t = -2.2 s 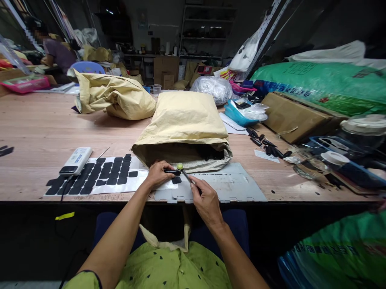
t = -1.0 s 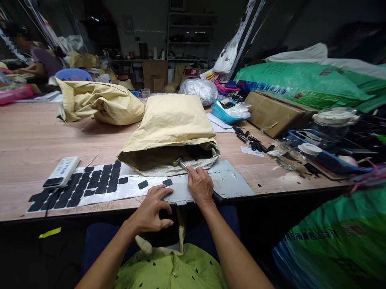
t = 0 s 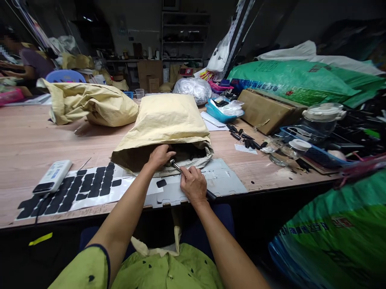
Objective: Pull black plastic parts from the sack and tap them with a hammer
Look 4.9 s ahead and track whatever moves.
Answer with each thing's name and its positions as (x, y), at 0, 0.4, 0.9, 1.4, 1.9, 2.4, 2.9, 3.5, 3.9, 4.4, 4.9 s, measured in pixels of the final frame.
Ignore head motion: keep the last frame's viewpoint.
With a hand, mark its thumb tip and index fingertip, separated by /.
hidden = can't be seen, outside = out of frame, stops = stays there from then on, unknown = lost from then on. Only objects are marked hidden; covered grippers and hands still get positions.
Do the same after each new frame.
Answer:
small hammer with yellow-green head: (180, 170) (180, 170) (180, 174) (172, 182) (179, 173) (181, 170) (182, 170) (182, 170) (181, 168) (182, 169) (172, 185)
black plastic part: hidden (159, 173) (160, 175) (158, 175) (160, 175) (160, 175) (159, 217) hidden hidden hidden hidden
left hand: (174, 154)/(172, 151) (162, 177)/(162, 172) (162, 178)/(162, 174) (161, 178)/(162, 175) (161, 178)/(162, 175) (161, 174)/(162, 176) (161, 225)/(161, 217) (175, 148)/(174, 149) (166, 155)/(163, 156) (160, 183)/(159, 179) (160, 183)/(159, 180)
right hand: (184, 174)/(180, 168) (183, 174)/(182, 168) (181, 176)/(178, 172) (175, 185)/(169, 176) (181, 176)/(178, 171) (183, 172)/(182, 168) (183, 171)/(182, 168) (182, 172)/(182, 168) (183, 171)/(182, 168) (183, 171)/(182, 168) (175, 188)/(170, 180)

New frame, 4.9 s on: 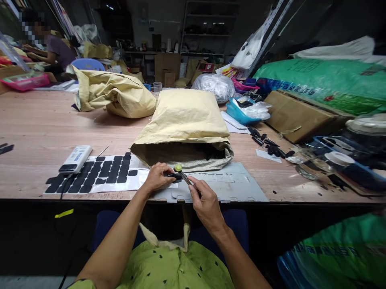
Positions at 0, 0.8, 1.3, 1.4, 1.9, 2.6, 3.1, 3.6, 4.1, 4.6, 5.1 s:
small hammer with yellow-green head: (189, 182) (195, 178) (199, 166) (198, 167) (198, 166) (201, 171) (199, 165) (199, 166) (201, 169) (193, 180) (193, 181)
black plastic part: (173, 175) (176, 175) (177, 175) (176, 175) (176, 201) hidden hidden hidden hidden hidden hidden
black plastic part: hidden hidden hidden hidden hidden hidden (194, 157) (180, 169) stops
left hand: (174, 178)/(174, 175) (173, 178)/(173, 175) (175, 177)/(174, 175) (175, 176)/(174, 175) (175, 205)/(176, 201) (210, 155)/(207, 156) (193, 161)/(194, 156) (178, 172)/(178, 168) stops
right hand: (193, 185)/(187, 176) (198, 182)/(193, 172) (201, 169)/(199, 164) (201, 170)/(199, 164) (201, 169)/(199, 164) (202, 171)/(200, 167) (201, 168)/(199, 166) (201, 169)/(199, 165) (204, 172)/(199, 167) (195, 182)/(190, 178) (195, 182)/(190, 178)

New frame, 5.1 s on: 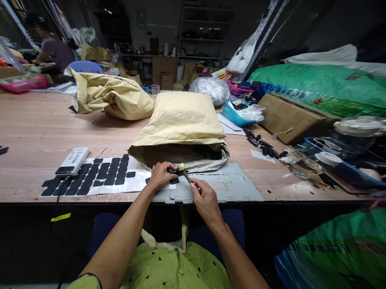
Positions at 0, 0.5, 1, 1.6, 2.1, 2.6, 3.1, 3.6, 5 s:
small hammer with yellow-green head: (191, 181) (191, 183) (189, 182) (187, 182) (191, 182) (196, 169) stops
black plastic part: (177, 171) (177, 171) (177, 173) (176, 173) (178, 173) (179, 168) (176, 171) (177, 182) (180, 191)
left hand: (176, 176)/(176, 171) (176, 175)/(177, 171) (176, 176)/(177, 172) (176, 176)/(177, 172) (176, 176)/(177, 171) (176, 171)/(176, 170) (175, 170)/(179, 174) (175, 181)/(182, 182) (183, 195)/(184, 196)
right hand: (193, 183)/(187, 179) (193, 185)/(188, 181) (191, 185)/(186, 180) (190, 184)/(185, 179) (195, 184)/(190, 180) (199, 172)/(197, 168) stops

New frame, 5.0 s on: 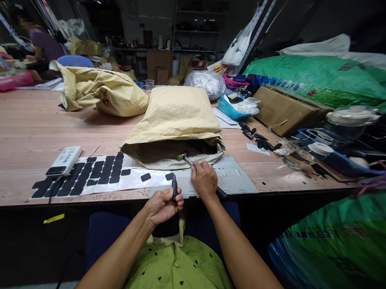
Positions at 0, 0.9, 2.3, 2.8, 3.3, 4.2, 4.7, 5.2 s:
small hammer with yellow-green head: (192, 165) (192, 164) (192, 164) (192, 165) (192, 165) (189, 170) (185, 175) (193, 167)
left hand: (178, 190)/(180, 192) (178, 193)/(183, 193) (184, 170)/(181, 175) unknown
right hand: (193, 167)/(193, 163) (194, 167)/(193, 163) (194, 168)/(193, 164) (194, 167)/(193, 164) (194, 168)/(193, 164) (192, 172)/(187, 170) (188, 179)/(182, 170) (196, 171)/(191, 164)

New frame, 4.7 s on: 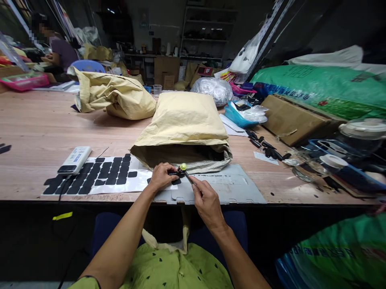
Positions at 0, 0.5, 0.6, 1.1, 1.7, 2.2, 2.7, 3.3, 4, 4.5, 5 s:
small hammer with yellow-green head: (191, 181) (199, 173) (200, 169) (199, 169) (199, 169) (199, 169) (200, 169) (201, 169) (184, 180) (189, 184) (196, 166)
left hand: (176, 177)/(177, 172) (177, 176)/(177, 173) (177, 177)/(177, 173) (178, 172)/(177, 174) (177, 229)/(181, 220) unknown
right hand: (194, 184)/(188, 175) (202, 177)/(197, 169) (204, 173)/(200, 166) (201, 172)/(200, 167) (201, 172)/(200, 168) (201, 172)/(200, 168) (201, 172)/(200, 168) (203, 170)/(201, 167) (187, 184)/(182, 176) (194, 185)/(187, 179) (198, 169)/(196, 164)

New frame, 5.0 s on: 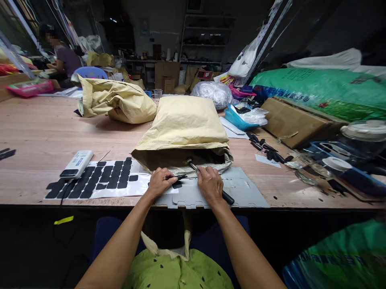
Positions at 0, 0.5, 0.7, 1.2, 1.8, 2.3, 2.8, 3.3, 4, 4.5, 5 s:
small hammer with yellow-green head: (197, 169) (198, 170) (198, 169) (201, 169) (202, 171) (199, 170) (196, 172) (185, 183) (200, 169) stops
black plastic part: (177, 177) (177, 214) hidden hidden hidden hidden hidden hidden hidden hidden hidden
left hand: (176, 178)/(176, 179) (178, 215)/(175, 213) (172, 233)/(173, 226) (200, 158)/(202, 159) (206, 159)/(207, 156) (175, 176)/(174, 173) (175, 179)/(175, 174) (175, 179)/(176, 175) (174, 179)/(174, 176) (171, 180)/(173, 175) (170, 181)/(171, 178)
right hand: (200, 172)/(198, 167) (199, 172)/(198, 168) (199, 172)/(198, 168) (199, 172)/(199, 170) (200, 173)/(200, 171) (198, 172)/(199, 168) (198, 176)/(194, 173) (188, 186)/(183, 176) (202, 173)/(200, 167) stops

